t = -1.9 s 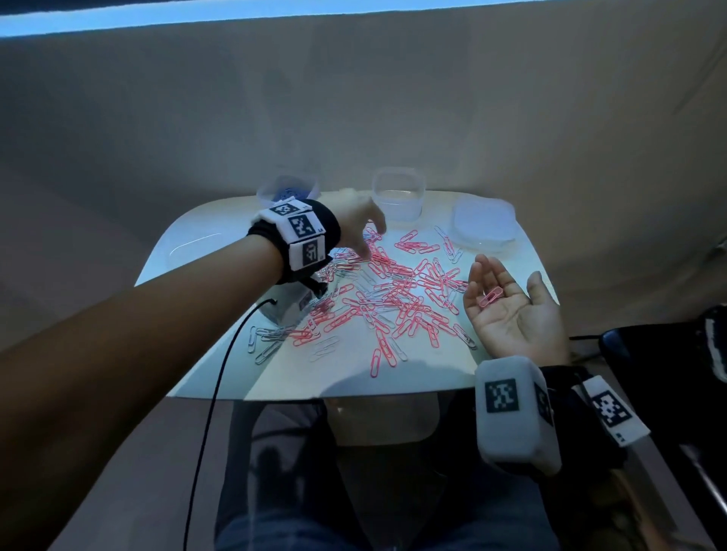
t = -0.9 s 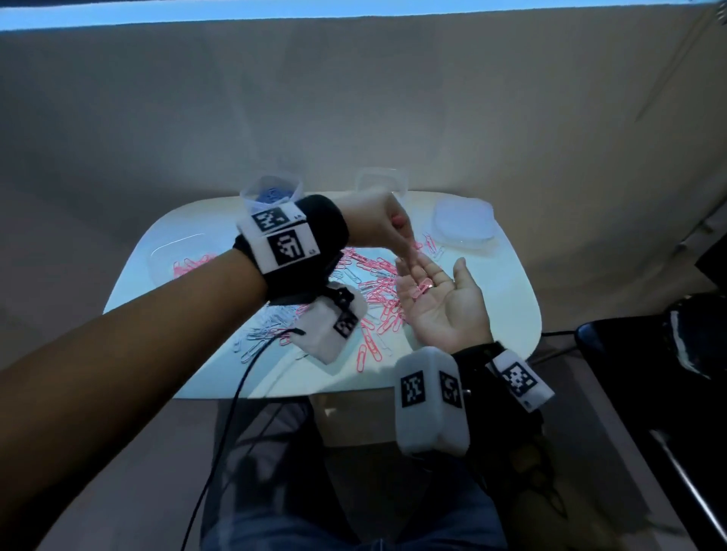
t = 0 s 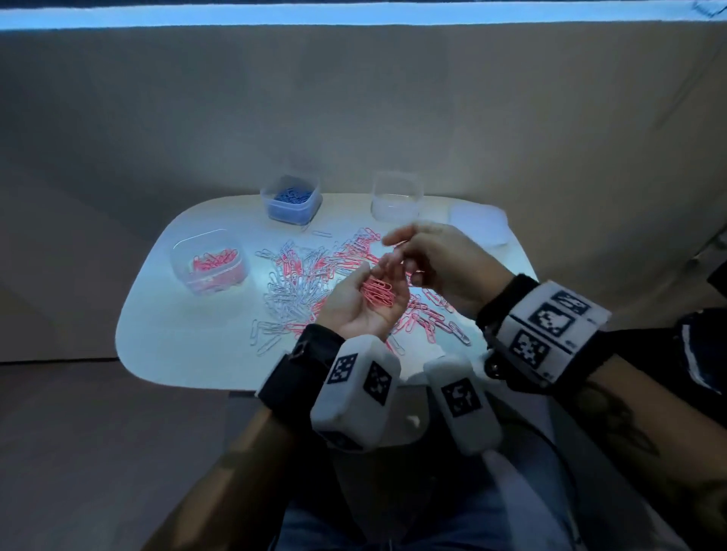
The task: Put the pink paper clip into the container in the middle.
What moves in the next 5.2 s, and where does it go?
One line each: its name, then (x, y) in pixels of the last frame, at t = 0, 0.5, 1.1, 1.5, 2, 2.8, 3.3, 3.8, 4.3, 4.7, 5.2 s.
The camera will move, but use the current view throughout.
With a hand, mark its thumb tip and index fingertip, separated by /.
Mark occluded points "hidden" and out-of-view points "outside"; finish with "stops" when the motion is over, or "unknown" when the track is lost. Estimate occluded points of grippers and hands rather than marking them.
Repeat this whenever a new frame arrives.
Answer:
bunch of pink paper clips: (377, 292) (345, 276) (211, 262) hidden hidden hidden hidden hidden hidden hidden hidden
bunch of pink paper clips: hidden hidden hidden hidden hidden hidden (302, 269) (256, 292) (252, 307) (253, 327) (249, 320)
left hand: (373, 257)/(390, 261) (337, 243)/(358, 241) (227, 222)/(220, 241) (244, 237)/(219, 254) (271, 241)/(265, 236) (309, 253)/(301, 255) (287, 244)/(324, 242) (230, 263)/(252, 256) (234, 272)/(250, 270) (230, 292)/(250, 288) (224, 288)/(245, 281)
right hand: (408, 252)/(389, 241) (367, 212)/(355, 209) (255, 258)/(227, 255) (300, 250)/(278, 252) (311, 276)/(305, 260) (337, 227)/(339, 220) (303, 270)/(299, 265) (291, 248)/(286, 237) (291, 258)/(294, 248) (294, 256)/(284, 246) (300, 257)/(290, 245)

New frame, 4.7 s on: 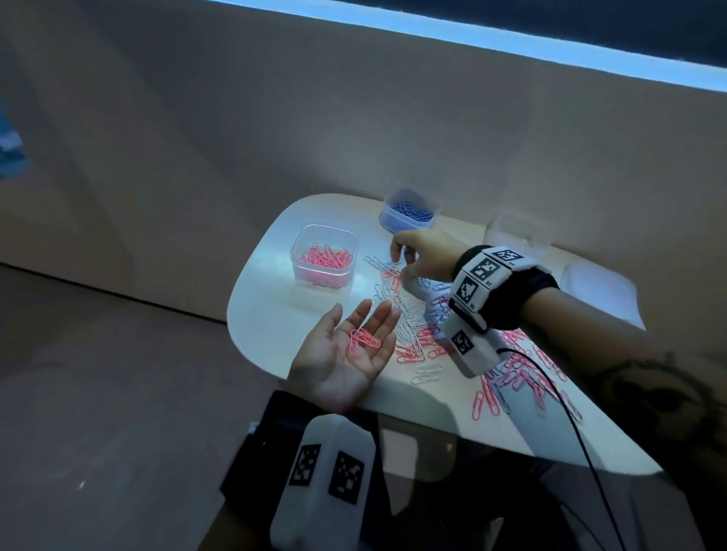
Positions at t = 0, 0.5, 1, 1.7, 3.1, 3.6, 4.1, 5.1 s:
bunch of pink paper clips: (363, 340) (360, 330) (358, 327) (406, 286) (398, 309) (436, 306) (463, 314) hidden
left hand: (347, 297)/(373, 300) (340, 291)/(368, 292) (338, 286)/(368, 285) (394, 256)/(432, 253) (395, 286)/(402, 279) (404, 268)/(458, 267) (443, 280)/(494, 276) (411, 276)/(413, 308)
right hand: (404, 274)/(395, 260) (408, 276)/(400, 261) (412, 273)/(410, 270) (410, 285)/(415, 282) (502, 314)/(502, 310) (514, 293)/(517, 290) (481, 284)/(489, 284) (524, 309)/(526, 300)

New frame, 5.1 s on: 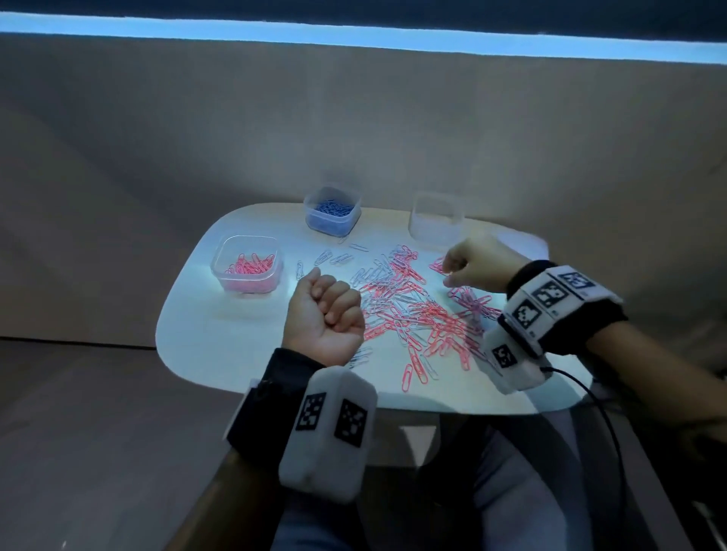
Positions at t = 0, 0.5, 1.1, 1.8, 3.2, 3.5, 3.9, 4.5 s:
left hand: (324, 267)/(318, 296) (329, 275)/(321, 306) (345, 278)/(339, 310) (342, 279)/(333, 310) (340, 256)/(381, 244) (260, 214)/(249, 248) (268, 245)/(269, 248) (449, 351)/(434, 298)
right hand: (443, 280)/(446, 272) (412, 275)/(412, 256) (407, 273)/(409, 263) (412, 276)/(415, 268) (388, 220)/(381, 213) (305, 264)/(295, 249) (382, 250)/(370, 240) (477, 343)/(470, 285)

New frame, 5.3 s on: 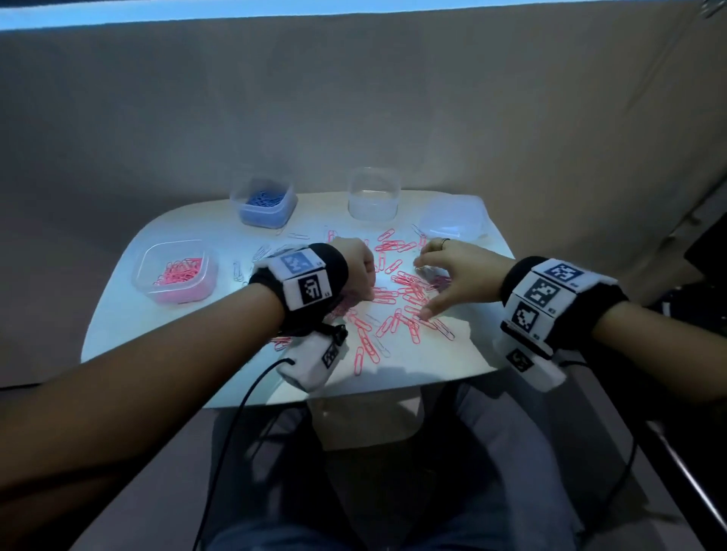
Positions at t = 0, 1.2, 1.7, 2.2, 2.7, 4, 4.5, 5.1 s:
bunch of pink paper clips: hidden hidden hidden hidden hidden (325, 264) (310, 271) (320, 279)
left hand: (375, 295)/(375, 283) (405, 292)/(395, 273) (405, 294)/(396, 275) (397, 294)/(394, 273) (385, 246)/(377, 248) (306, 225)/(332, 217) (296, 232)/(316, 225) (303, 236)/(332, 230)
right hand: (416, 315)/(415, 269) (411, 295)/(411, 278) (429, 272)/(424, 271) (404, 308)/(399, 256) (396, 287)/(398, 272) (351, 211)/(360, 212) (376, 246)/(384, 244) (386, 312)/(377, 268)

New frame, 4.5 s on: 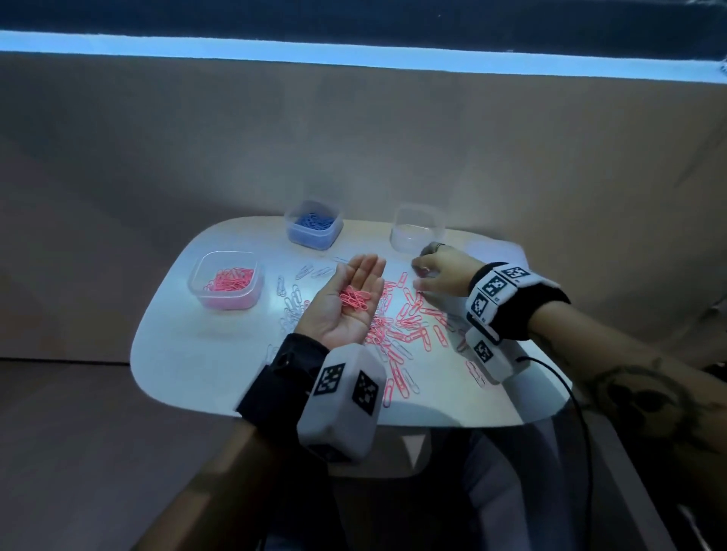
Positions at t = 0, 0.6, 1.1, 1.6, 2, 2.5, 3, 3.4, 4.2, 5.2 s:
bunch of pink paper clips: (354, 298) (363, 307) (378, 314) (373, 316) (381, 320) (293, 312) hidden hidden hidden hidden
left hand: (346, 259)/(367, 255) (353, 263)/(382, 262) (367, 271)/(396, 271) (359, 275)/(390, 272) (352, 286)/(399, 277) (297, 275)/(300, 278) (238, 248)/(233, 258) (226, 260)/(222, 249) (356, 348)/(351, 320) (357, 296)/(375, 290)
right hand: (415, 280)/(422, 279) (419, 347)/(414, 301) (418, 327)/(426, 313) (419, 317)/(425, 312) (403, 297)/(407, 294) (327, 249)/(327, 254) (257, 289)/(246, 284) (267, 287)/(260, 290) (390, 312)/(388, 280) (389, 316)/(386, 293)

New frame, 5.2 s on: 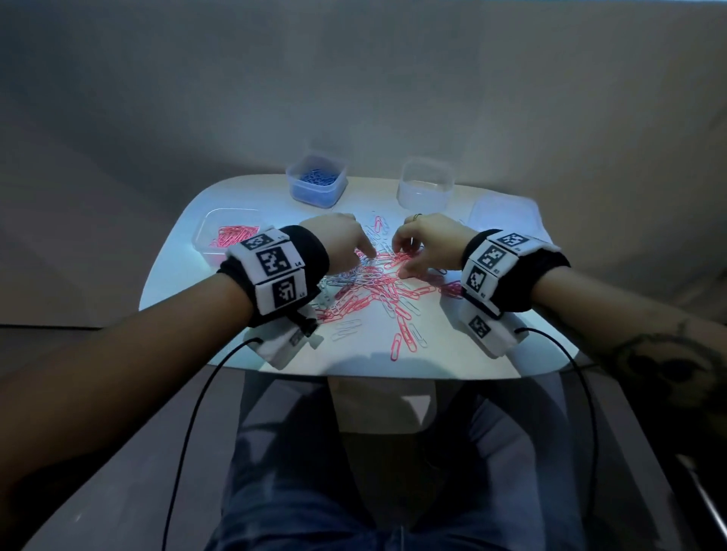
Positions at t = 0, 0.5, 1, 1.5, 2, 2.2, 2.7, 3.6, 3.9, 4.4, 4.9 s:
bunch of pink paper clips: hidden hidden (394, 258) (330, 285) (351, 292) (353, 292) (365, 291) (390, 272) (393, 269) (383, 261) (376, 271)
left hand: (363, 253)/(381, 247) (355, 240)/(371, 240) (385, 220)/(432, 213) (321, 249)/(361, 231) (343, 255)/(387, 241) (344, 256)/(388, 240) (352, 262)/(392, 245) (366, 248)/(416, 230) (379, 244)/(415, 230) (366, 237)/(405, 220) (360, 247)/(386, 232)
right hand: (395, 274)/(393, 251) (401, 266)/(404, 260) (390, 236)/(387, 228) (427, 287)/(417, 256) (426, 280)/(427, 268) (426, 279)/(427, 269) (428, 273)/(434, 274) (390, 259)/(388, 247) (407, 240)/(407, 244) (393, 264)/(395, 260) (388, 227)/(390, 229)

